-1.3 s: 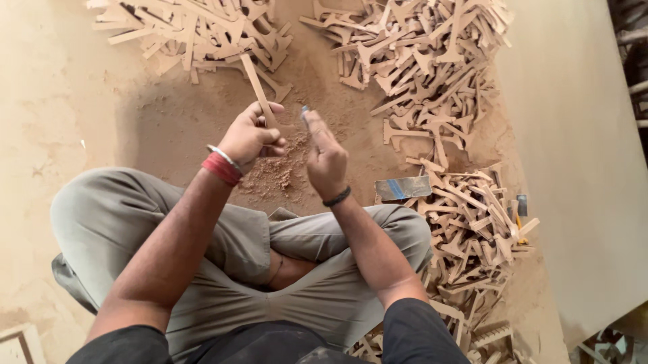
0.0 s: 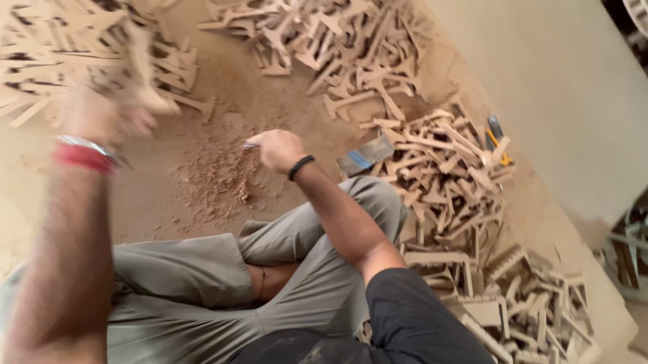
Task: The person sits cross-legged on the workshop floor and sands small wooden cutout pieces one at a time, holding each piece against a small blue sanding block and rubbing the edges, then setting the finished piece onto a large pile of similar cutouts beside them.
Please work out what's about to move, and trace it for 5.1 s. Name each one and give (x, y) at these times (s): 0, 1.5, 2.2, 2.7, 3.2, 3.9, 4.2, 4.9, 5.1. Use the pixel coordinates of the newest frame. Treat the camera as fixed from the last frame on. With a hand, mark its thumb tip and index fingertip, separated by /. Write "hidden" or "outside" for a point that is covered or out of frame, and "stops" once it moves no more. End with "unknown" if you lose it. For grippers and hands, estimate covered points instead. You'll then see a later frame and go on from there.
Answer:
small blue sanding block: (250, 146) (224, 111) (261, 115) (246, 96) (252, 100) (252, 100) (241, 97) (238, 107) (263, 83)
T-shaped wooden cutout: hidden (229, 110) (226, 136) (230, 129) (229, 135) (228, 130) (225, 139) (228, 128) (224, 133)
left hand: (135, 97)/(127, 89) (230, 151)/(235, 147) (237, 154)/(225, 134) (213, 145)/(217, 130) (214, 148)/(219, 142) (210, 151)/(214, 147) (213, 153)/(216, 147) (212, 154)/(217, 148) (205, 157)/(209, 146)
right hand: (267, 147)/(247, 142) (253, 132)/(224, 108) (253, 123)/(252, 111) (251, 135)/(228, 109) (271, 121)/(258, 94) (269, 127)/(246, 102) (254, 130)/(232, 107) (257, 133)/(234, 113) (273, 108)/(257, 91)

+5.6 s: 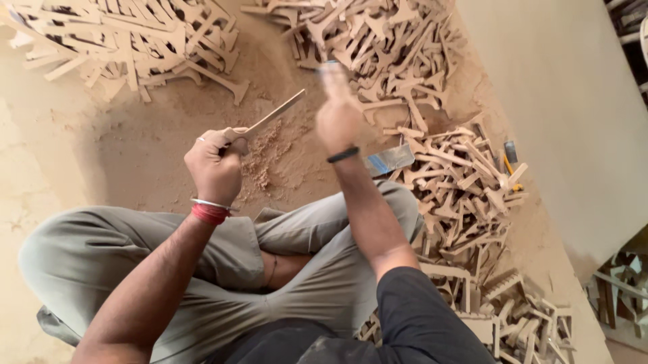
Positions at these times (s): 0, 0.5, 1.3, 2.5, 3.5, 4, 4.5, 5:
small blue sanding block: (329, 71) (299, 107) (266, 108) (248, 121) (289, 86) (228, 143) (224, 153) (245, 122)
T-shaped wooden cutout: (263, 120) (256, 111) (257, 123) (203, 114) (211, 117) (202, 111) (208, 119) (213, 122)
left hand: (238, 140)/(245, 131) (232, 133)/(236, 130) (245, 136)/(244, 128) (234, 124)/(233, 119) (225, 118)/(233, 123) (223, 116)/(228, 120) (222, 116)/(228, 117) (225, 119)/(233, 120)
right hand: (330, 94)/(315, 67) (319, 117)/(295, 93) (285, 127)/(262, 99) (270, 137)/(250, 118) (292, 123)/(283, 109) (264, 154)/(235, 139) (251, 160)/(229, 153) (264, 145)/(239, 136)

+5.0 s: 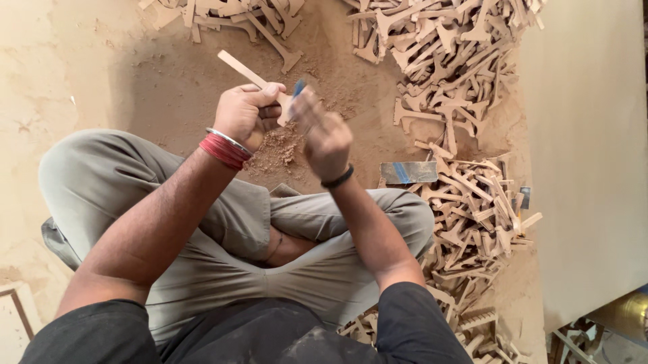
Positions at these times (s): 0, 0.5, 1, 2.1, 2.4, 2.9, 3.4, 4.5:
small blue sanding block: (298, 95) (334, 76) (298, 96) (281, 99) (309, 88) (299, 132) (408, 87) (392, 57)
T-shaped wooden cutout: (261, 84) (271, 78) (262, 78) (246, 77) (255, 79) (243, 23) hidden hidden
left hand: (274, 85)/(282, 88) (283, 93)/(286, 98) (281, 92)/(285, 92) (270, 80)/(276, 76) (277, 87)/(282, 86) (271, 32)/(266, 34) (355, 81)/(363, 78) (349, 113)/(349, 104)
right hand: (308, 123)/(289, 107) (336, 103)/(328, 76) (321, 115)/(308, 88) (302, 124)/(283, 104) (323, 112)/(308, 89) (306, 131)/(298, 128) (406, 108)/(403, 87) (391, 77)/(389, 46)

